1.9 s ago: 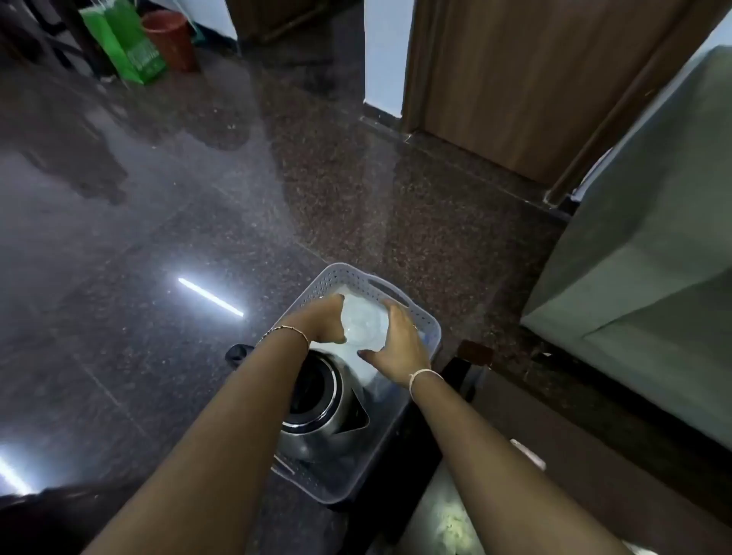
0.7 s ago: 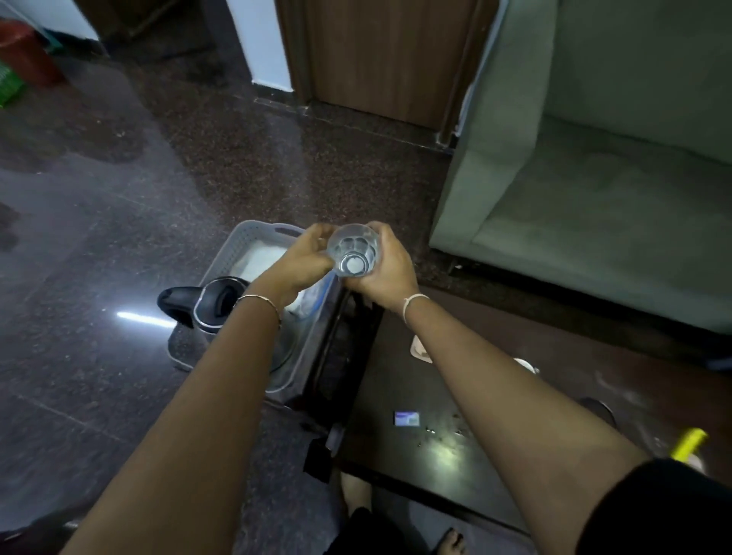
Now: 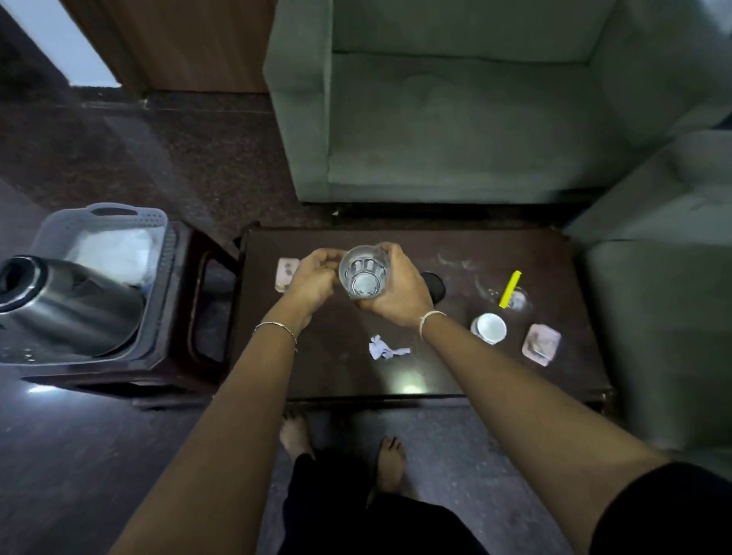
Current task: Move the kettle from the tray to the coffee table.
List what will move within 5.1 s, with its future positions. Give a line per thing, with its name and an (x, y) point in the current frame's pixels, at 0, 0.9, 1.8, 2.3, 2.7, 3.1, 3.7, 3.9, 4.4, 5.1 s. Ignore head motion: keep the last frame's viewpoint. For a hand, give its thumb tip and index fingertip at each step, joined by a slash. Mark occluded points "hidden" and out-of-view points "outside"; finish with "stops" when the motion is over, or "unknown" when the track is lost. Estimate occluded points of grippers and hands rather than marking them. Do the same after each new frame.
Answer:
clear drinking glass: (365, 272) (442, 342) (443, 335) (450, 337) stops
steel kettle with black handle: (63, 309) (63, 309) (63, 309) (63, 309) (63, 309) (63, 309) (58, 298) (67, 299) (65, 302) (47, 280)
left hand: (335, 280)/(348, 259) (452, 342)/(455, 328) (434, 334)/(438, 320) (367, 329)/(375, 308) (201, 285)/(208, 262) (2, 281)/(11, 264) outside outside outside outside
right hand: (352, 302)/(371, 252) (442, 345)/(460, 326) (437, 344)/(465, 312) (393, 332)/(406, 290) (233, 297)/(237, 254) (6, 297)/(10, 245) outside outside outside outside

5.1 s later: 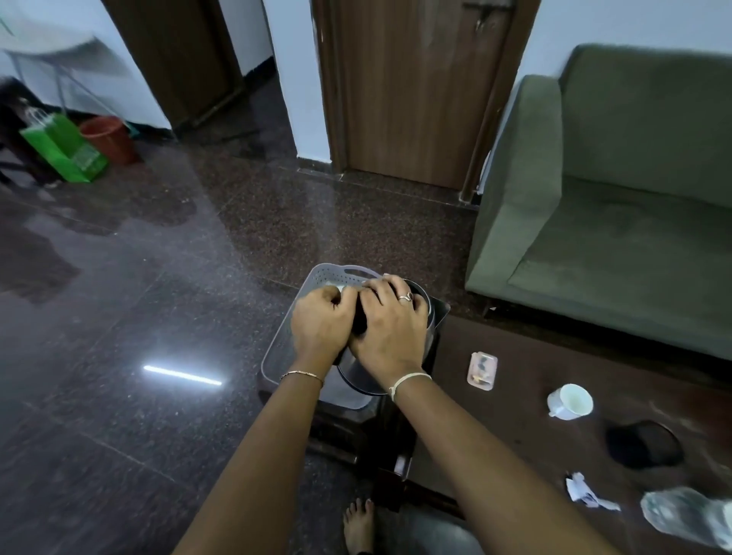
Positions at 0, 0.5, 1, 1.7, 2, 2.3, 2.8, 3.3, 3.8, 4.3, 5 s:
steel kettle with black handle: (381, 341) (565, 402) (676, 470) (701, 479) (704, 496) (688, 502) (675, 501) stops
left hand: (345, 290)/(337, 318) (545, 328)/(522, 356) (671, 387)/(670, 422) (724, 409)/(682, 421) (731, 439)/(693, 443) (725, 458)/(677, 457) (706, 458)/(686, 463) (706, 453)/(675, 454) stops
right hand: (356, 317)/(361, 299) (540, 369)/(561, 338) (671, 437)/(702, 403) (705, 445)/outside (720, 463)/outside (704, 477)/(721, 465) (693, 476)/(702, 463) (695, 470)/(705, 459) (695, 470)/(707, 461) (700, 474)/(710, 461) (695, 469)/(705, 458)

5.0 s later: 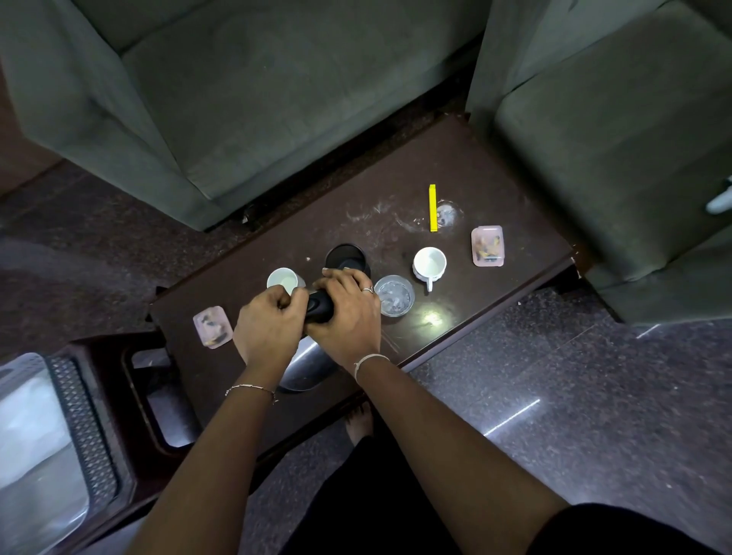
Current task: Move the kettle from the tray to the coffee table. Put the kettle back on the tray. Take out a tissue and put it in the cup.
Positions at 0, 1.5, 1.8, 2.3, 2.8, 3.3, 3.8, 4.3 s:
steel kettle with black handle: (323, 336) (125, 415) outside outside outside outside stops
left hand: (294, 292)/(282, 316) outside/(11, 455) outside outside outside outside outside outside
right hand: (305, 313)/(315, 288) (39, 452)/(8, 402) outside outside outside outside outside outside/(12, 406)

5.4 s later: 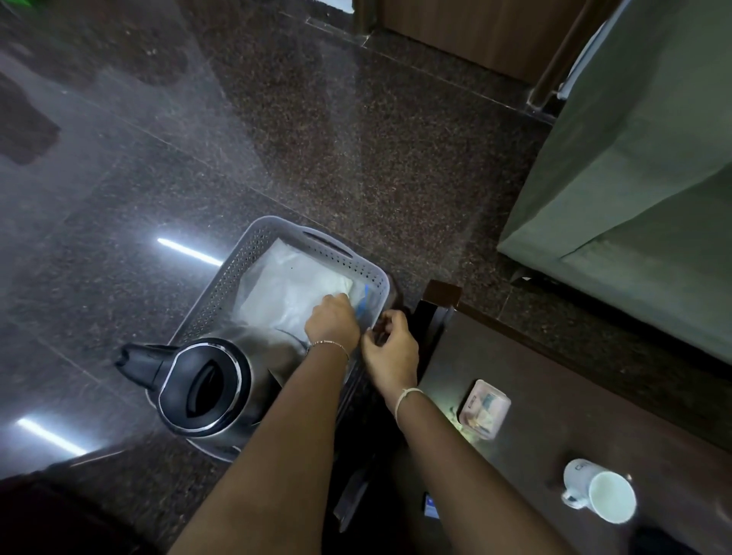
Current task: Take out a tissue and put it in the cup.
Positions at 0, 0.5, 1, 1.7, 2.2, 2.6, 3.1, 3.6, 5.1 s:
clear zip bag with blue seal: (297, 292) (282, 289) (277, 281) (238, 349) hidden hidden hidden hidden (270, 249)
white tissue: (295, 291) (282, 286) (274, 280) (255, 325) hidden hidden hidden hidden (599, 360)
left hand: (344, 317)/(339, 308) (321, 299)/(322, 295) (306, 280)/(307, 283) (284, 254)/(275, 280) unknown
right hand: (366, 333)/(375, 319) (363, 332)/(373, 321) (364, 338)/(370, 327) (361, 353)/(323, 321) unknown

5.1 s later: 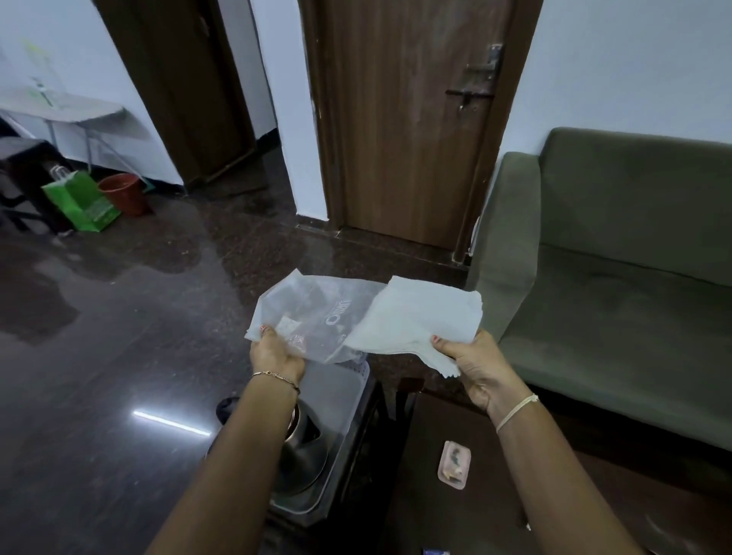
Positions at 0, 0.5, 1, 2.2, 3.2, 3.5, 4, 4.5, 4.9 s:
clear zip bag with blue seal: (318, 317) (305, 349) (312, 379) (317, 400) (320, 384) stops
white tissue: (417, 320) (374, 310) (332, 319) (330, 338) (543, 471) outside outside outside (720, 550)
left hand: (275, 324)/(281, 318) (273, 344)/(273, 339) (283, 362)/(285, 363) (299, 369)/(301, 355) (506, 434)/(508, 437) outside outside outside (698, 542)/(691, 533)
right hand: (429, 340)/(433, 322) (382, 329)/(386, 318) (337, 335)/(340, 325) (333, 354)/(338, 344) (587, 520)/(590, 515) outside outside outside outside

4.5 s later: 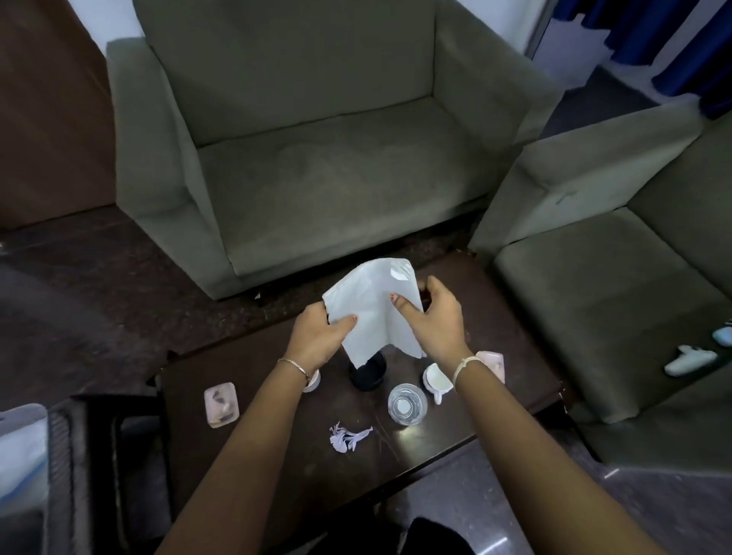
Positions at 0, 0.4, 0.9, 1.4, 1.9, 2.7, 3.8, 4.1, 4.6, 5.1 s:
white tissue: (373, 309) (367, 325) (360, 351) (362, 350) (355, 353) (357, 353) (368, 359) (386, 334) (449, 270) (467, 257)
black cup: (367, 372) (367, 372) hidden hidden hidden hidden (373, 382) (387, 358) (446, 296) (466, 280)
left hand: (355, 316)/(353, 307) (352, 332)/(351, 328) (349, 358)/(345, 352) (358, 361)/(352, 361) (358, 362)/(344, 360) (357, 360)/(342, 355) (359, 369)/(354, 369) (376, 343)/(371, 342) (444, 281)/(435, 284) (463, 271)/(460, 274)
right hand: (393, 294)/(410, 302) (387, 332)/(385, 325) (374, 351)/(372, 349) (377, 353)/(376, 352) (376, 356)/(377, 352) (366, 354)/(375, 336) (382, 360)/(384, 356) (398, 339)/(403, 337) (462, 276)/(464, 275) (480, 260)/(478, 259)

